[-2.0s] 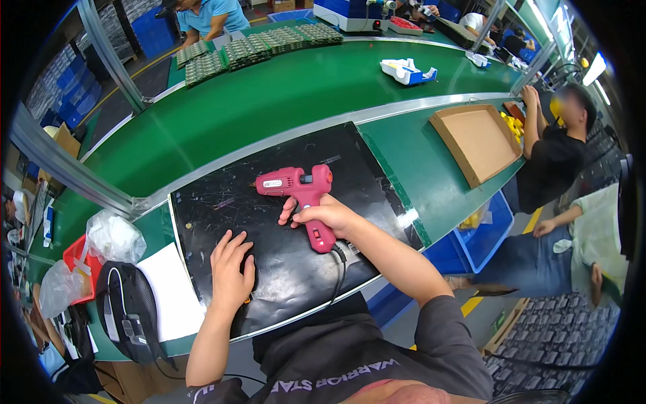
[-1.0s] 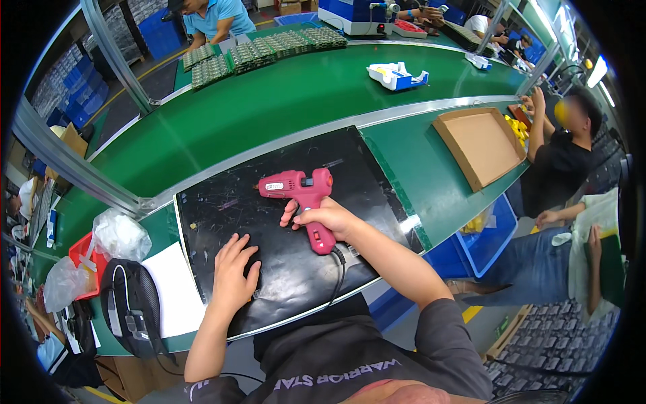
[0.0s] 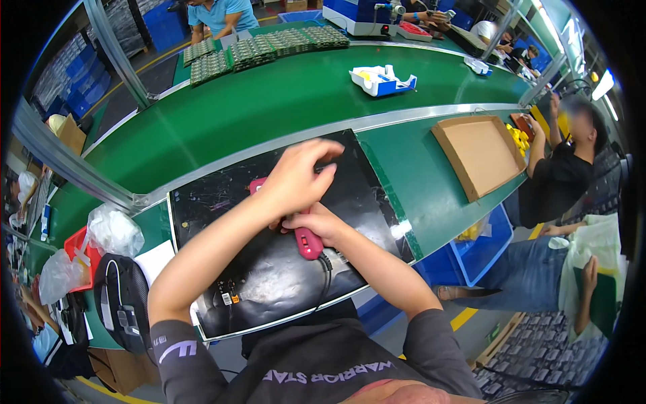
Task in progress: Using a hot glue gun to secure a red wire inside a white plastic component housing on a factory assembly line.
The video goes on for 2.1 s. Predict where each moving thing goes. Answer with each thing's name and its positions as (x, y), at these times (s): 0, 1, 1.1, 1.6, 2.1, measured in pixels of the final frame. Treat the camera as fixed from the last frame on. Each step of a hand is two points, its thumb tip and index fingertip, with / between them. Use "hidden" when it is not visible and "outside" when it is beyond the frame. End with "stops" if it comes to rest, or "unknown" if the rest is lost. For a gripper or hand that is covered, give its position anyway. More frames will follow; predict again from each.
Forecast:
pink hot glue gun: (299, 220) (306, 199) (301, 204) (302, 197) (319, 188)
white and blue plastic housing with red wire: (383, 82) (369, 84) (369, 85) (282, 123) (196, 264)
left hand: (333, 168)/(338, 153) (361, 98)/(358, 92) (357, 94)/(355, 88) (264, 155)/(256, 143) (231, 297)/(224, 288)
right hand: (285, 222)/(277, 210) (282, 217)/(277, 207) (284, 222)/(277, 212) (292, 218)/(282, 208) (309, 205)/(301, 192)

